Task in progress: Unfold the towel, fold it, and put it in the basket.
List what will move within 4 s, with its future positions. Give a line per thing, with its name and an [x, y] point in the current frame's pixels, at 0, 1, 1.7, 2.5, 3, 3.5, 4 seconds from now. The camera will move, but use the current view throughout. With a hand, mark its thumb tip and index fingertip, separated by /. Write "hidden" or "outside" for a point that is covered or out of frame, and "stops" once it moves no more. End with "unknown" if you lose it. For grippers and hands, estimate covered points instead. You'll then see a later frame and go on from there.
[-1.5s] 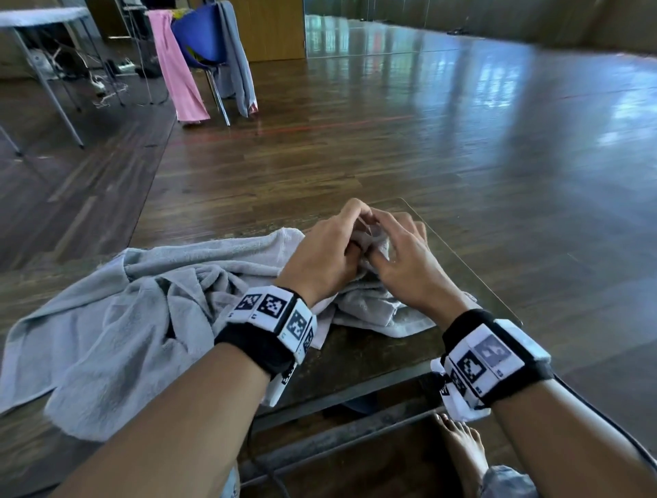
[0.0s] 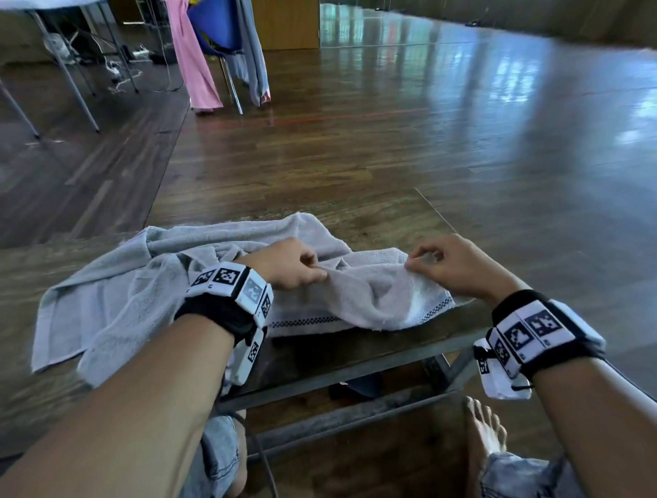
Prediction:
small grey towel with checkered stripe: [354, 293] [360, 268] [342, 162] [319, 181] [320, 216] [365, 277] [361, 289]
left hand: [327, 275]/[312, 280] [343, 238]/[322, 238] [270, 154]/[263, 153] [273, 177]/[258, 177] [241, 230]/[247, 231] [277, 280]/[269, 277] [279, 238]/[269, 249]
right hand: [404, 262]/[406, 267] [387, 232]/[387, 230] [381, 131]/[385, 132] [389, 161]/[390, 164] [402, 214]/[405, 222] [486, 250]/[491, 263] [449, 236]/[455, 251]

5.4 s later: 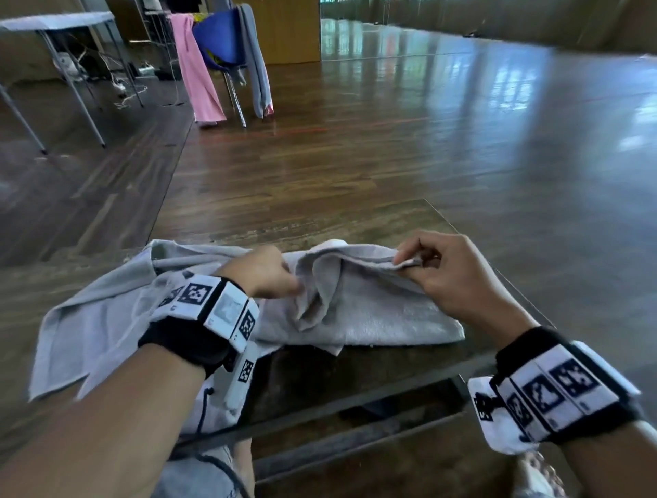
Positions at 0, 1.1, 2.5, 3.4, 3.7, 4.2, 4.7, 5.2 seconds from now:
small grey towel with checkered stripe: [354, 298] [397, 300] [398, 301] [382, 282] [381, 293] [371, 281] [410, 124] [412, 323]
left hand: [305, 291]/[284, 298] [410, 236]/[402, 245] [416, 242]/[399, 240] [323, 246]/[315, 257] [323, 257]/[324, 265] [292, 241]/[287, 239] [287, 27]/[277, 52] [324, 318]/[317, 323]
right hand: [398, 272]/[398, 268] [405, 255]/[420, 248] [408, 240]/[410, 239] [464, 213]/[469, 208] [471, 234]/[473, 237] [491, 219]/[498, 218] [590, 55]/[589, 61] [523, 309]/[527, 317]

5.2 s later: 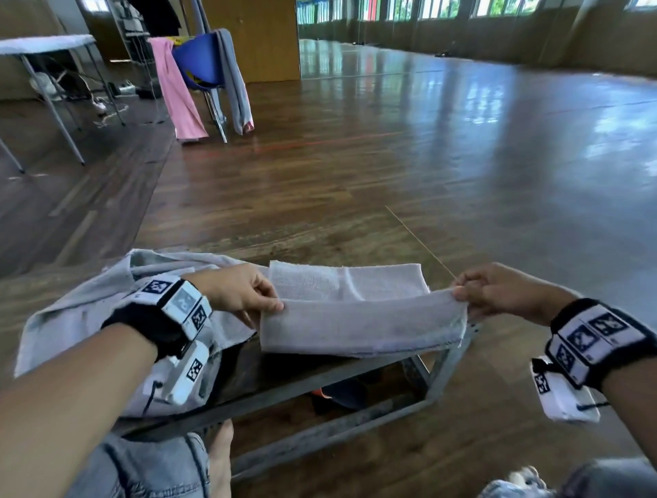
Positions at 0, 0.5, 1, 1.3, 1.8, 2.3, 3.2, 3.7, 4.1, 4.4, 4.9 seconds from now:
small grey towel with checkered stripe: [359, 310] [350, 298] [341, 306] [342, 304] [383, 208] [376, 271] [380, 271] [373, 277] [370, 295] [368, 301] [361, 301]
left hand: [282, 309]/[277, 314] [283, 266]/[279, 274] [270, 277]/[266, 288] [272, 271]/[269, 279] [302, 219]/[300, 211] [313, 280]/[288, 295] [314, 275]/[314, 267] [333, 294]/[328, 295] [330, 327]/[322, 319] [360, 290]/[356, 284] [358, 299]/[348, 272]
right hand: [452, 295]/[455, 301] [412, 264]/[411, 266] [400, 275]/[405, 280] [405, 271]/[409, 279] [463, 220]/[467, 211] [448, 282]/[467, 301] [453, 274]/[449, 268] [412, 305]/[404, 294] [410, 322]/[409, 319] [373, 295]/[373, 289] [361, 305]/[369, 273]

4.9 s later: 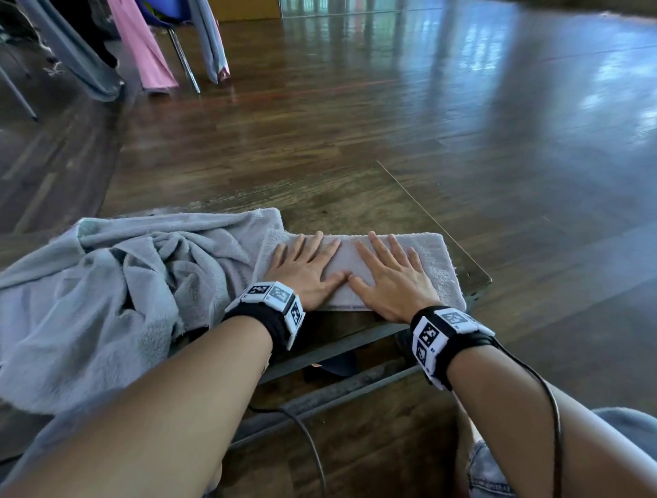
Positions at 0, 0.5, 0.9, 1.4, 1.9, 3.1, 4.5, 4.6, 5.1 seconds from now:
small grey towel with checkered stripe: [354, 270] [354, 270] [354, 270] [351, 273] [357, 273] [405, 267] [350, 254] stops
left hand: [346, 269]/[336, 238] [320, 286]/[290, 237] [317, 289]/[278, 235] [280, 258]/[255, 255] [288, 274]/[259, 271] [402, 304]/[408, 272] [392, 287]/[406, 274] [394, 290]/[406, 277] [383, 274]/[388, 241]
right hand: [350, 275]/[359, 238] [367, 268]/[410, 234] [375, 266]/[431, 236] [330, 275]/[350, 237] [322, 287]/[337, 251] [452, 270]/[451, 262] [395, 257]/[389, 266] [393, 257]/[390, 264] [397, 263]/[397, 273]

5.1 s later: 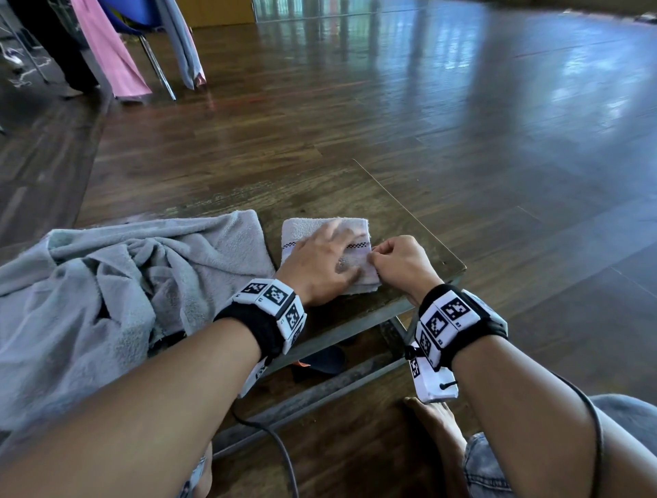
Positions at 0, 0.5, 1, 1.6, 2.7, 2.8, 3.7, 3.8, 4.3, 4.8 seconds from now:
small grey towel with checkered stripe: [328, 253] [329, 255] [336, 266] [336, 267] [336, 267] [336, 266] [257, 206] [198, 203] outside outside
left hand: [360, 267]/[363, 235] [364, 275]/[347, 237] [348, 283]/[342, 247] [338, 266]/[320, 235] [320, 253]/[303, 226] [320, 249]/[291, 232] [245, 178]/[250, 182] [178, 166]/[185, 167] outside outside
right hand: [374, 256]/[375, 266] [379, 255]/[378, 260] [337, 247]/[342, 232] [347, 254]/[367, 229] [353, 252]/[388, 231] [353, 252]/[387, 231] [312, 177]/[309, 209] [249, 173]/[252, 216] outside outside

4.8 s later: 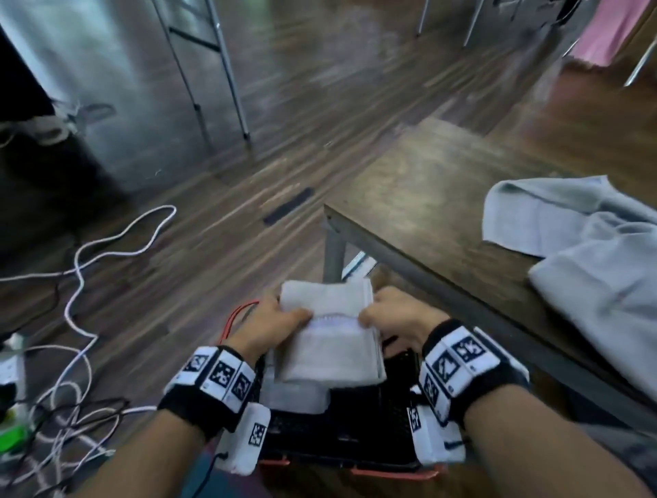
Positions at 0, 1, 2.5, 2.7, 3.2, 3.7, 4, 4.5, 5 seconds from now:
small grey towel with checkered stripe: [328, 334] [355, 378] [360, 376] [361, 384] [361, 384] hidden hidden hidden hidden
large plain grey towel: [595, 262] [595, 262] [595, 262] [595, 262] [595, 262] [595, 262] [612, 286] outside outside
left hand: [311, 311]/[300, 303] [338, 370]/[338, 360] [348, 378]/[348, 377] [348, 352]/[347, 358] [540, 213]/[517, 230] outside outside outside outside
right hand: [363, 321]/[355, 318] [372, 380]/[382, 364] [370, 361]/[372, 368] [363, 327]/[373, 342] outside outside outside outside outside

